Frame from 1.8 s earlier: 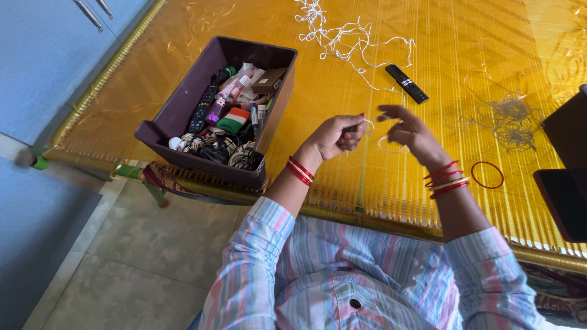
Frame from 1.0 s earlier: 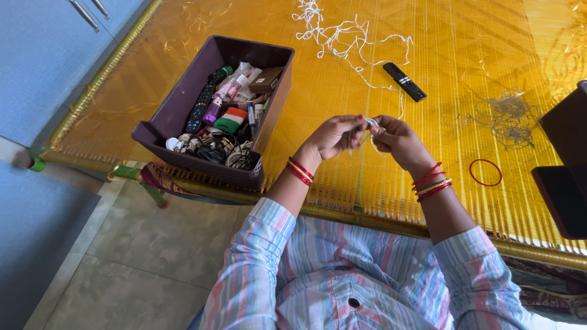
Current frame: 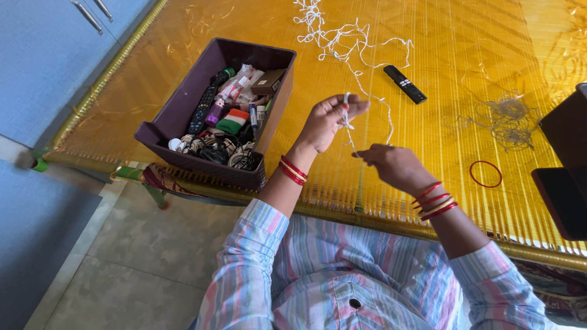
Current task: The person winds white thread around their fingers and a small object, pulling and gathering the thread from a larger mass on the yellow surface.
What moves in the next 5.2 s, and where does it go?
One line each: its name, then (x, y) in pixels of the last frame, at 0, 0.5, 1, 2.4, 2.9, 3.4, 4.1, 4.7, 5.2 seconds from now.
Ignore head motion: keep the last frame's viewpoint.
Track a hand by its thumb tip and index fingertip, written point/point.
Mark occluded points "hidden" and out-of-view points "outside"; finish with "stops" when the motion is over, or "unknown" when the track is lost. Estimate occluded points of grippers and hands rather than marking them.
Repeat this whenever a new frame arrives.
white thread: (346, 112) (375, 127) (348, 111) (352, 99) (381, 131) (340, 94) (374, 112) (330, 71) (367, 132)
left hand: (347, 105)/(357, 99) (375, 123)/(387, 129) (336, 94)/(343, 96) (348, 91)/(365, 92) (376, 120)/(388, 128) (333, 81)/(342, 79) (368, 101)/(375, 112) (318, 66)/(336, 58) (374, 120)/(378, 142)
right hand: (374, 162)/(356, 155) (394, 120)/(394, 117) (357, 141)/(352, 146) (370, 149)/(368, 149) (395, 97)/(396, 100) (357, 151)/(355, 149) (394, 103)/(395, 107) (352, 141)/(353, 140) (394, 112)/(394, 112)

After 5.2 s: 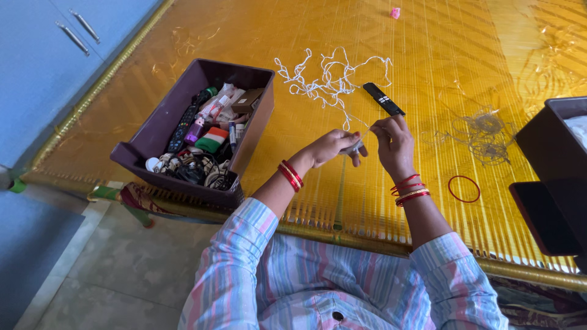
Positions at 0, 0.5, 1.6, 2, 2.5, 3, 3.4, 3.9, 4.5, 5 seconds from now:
white thread: (351, 146) (344, 110) (320, 91) (361, 76) (348, 118) (347, 131) (319, 108) (331, 110) (331, 122) (337, 137)
left hand: (358, 134)/(363, 155) (322, 89)/(352, 90) (300, 74)/(303, 94) (320, 110)/(322, 125) (337, 112)/(341, 128) (341, 119)/(353, 128) (314, 101)/(326, 95) (323, 107)/(331, 110) (329, 115)/(335, 114) (334, 123)/(339, 132)
right hand: (376, 127)/(376, 126) (350, 146)/(345, 136) (360, 123)/(358, 126) (398, 38)/(403, 41) (375, 106)/(363, 103) (363, 121)/(361, 125) (331, 145)/(334, 142) (344, 129)/(349, 119) (353, 130)/(352, 125) (365, 123)/(358, 115)

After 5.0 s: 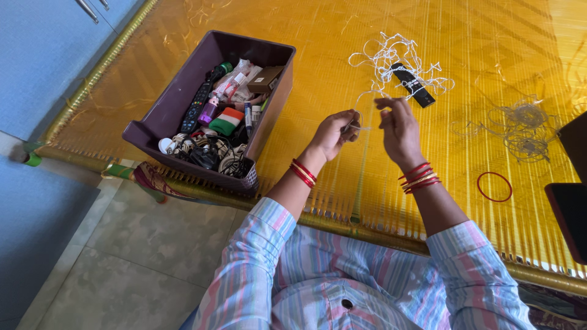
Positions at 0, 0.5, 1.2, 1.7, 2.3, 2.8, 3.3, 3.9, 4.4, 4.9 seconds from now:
white thread: (354, 126) (346, 103) (364, 138) (359, 103) (262, 49) (282, 63) (306, 74) (244, 66) (311, 76) (325, 85)
left hand: (351, 111)/(356, 121) (336, 85)/(346, 87) (367, 127)/(375, 138) (341, 84)/(345, 95) (225, 45)/(237, 57) (251, 55)/(260, 65) (274, 61)/(286, 77) (212, 70)/(225, 73) (280, 66)/(293, 79) (307, 73)/(320, 78)
right hand: (386, 114)/(378, 105) (343, 145)/(345, 139) (379, 119)/(382, 115) (360, 136)/(361, 137) (457, 76)/(455, 68) (441, 106)/(439, 81) (352, 106)/(352, 104) (478, 101)/(471, 97) (352, 117)/(353, 94) (334, 132)/(336, 125)

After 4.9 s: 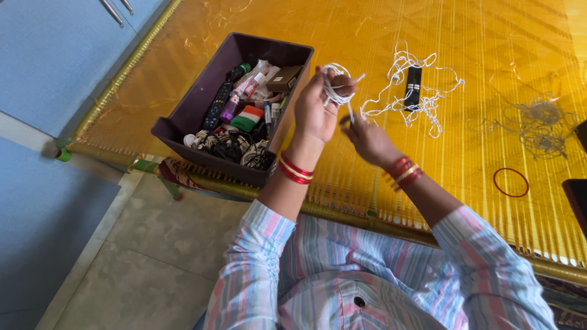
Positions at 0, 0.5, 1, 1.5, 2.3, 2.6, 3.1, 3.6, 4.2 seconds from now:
white thread: (336, 84) (375, 127) (383, 118) (378, 120) (327, 70) (338, 75) (389, 114) (318, 79) (295, 82)
left hand: (318, 72)/(331, 77) (376, 113)/(382, 129) (375, 110)/(380, 126) (368, 111)/(373, 126) (304, 59)/(313, 65) (336, 74)/(344, 83) (382, 101)/(387, 117) (294, 71)/(306, 80) (266, 78)/(281, 84)
right hand: (344, 131)/(346, 124) (392, 111)/(398, 109) (385, 121)/(385, 111) (382, 124)/(379, 116) (363, 146)/(354, 138) (378, 143)/(372, 137) (420, 103)/(426, 104) (446, 114)/(444, 107) (446, 108)/(443, 108)

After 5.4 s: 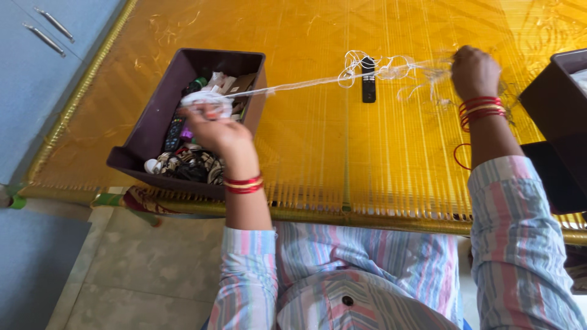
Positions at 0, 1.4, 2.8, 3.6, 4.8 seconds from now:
white thread: (211, 100) (330, 117) (309, 99) (341, 111) (295, 97)
left hand: (178, 110)/(197, 111) (308, 101)/(320, 114) (293, 94)/(310, 91) (321, 99)/(334, 106) (279, 94)/(294, 90)
right hand: (458, 56)/(459, 60) (345, 116)/(343, 122) (339, 143)/(337, 137) (356, 123)/(358, 117) (371, 116)/(372, 115)

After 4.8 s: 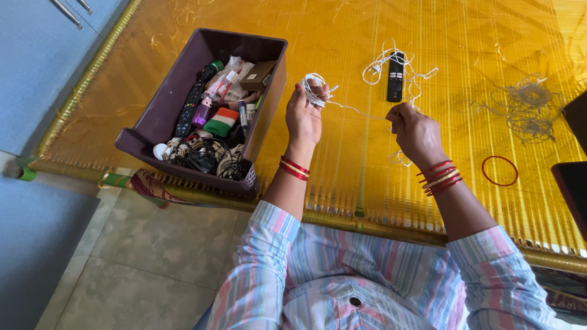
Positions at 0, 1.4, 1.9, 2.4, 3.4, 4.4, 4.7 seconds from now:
white thread: (314, 91) (306, 86) (300, 85) (326, 87) (342, 106) (316, 100) (322, 98)
left hand: (297, 85)/(313, 83) (281, 82)/(292, 88) (276, 84)/(286, 90) (302, 80)/(311, 95) (328, 89)/(324, 111) (296, 85)/(296, 106) (303, 86)/(301, 107)
right hand: (392, 117)/(393, 115) (505, 115)/(506, 112) unknown

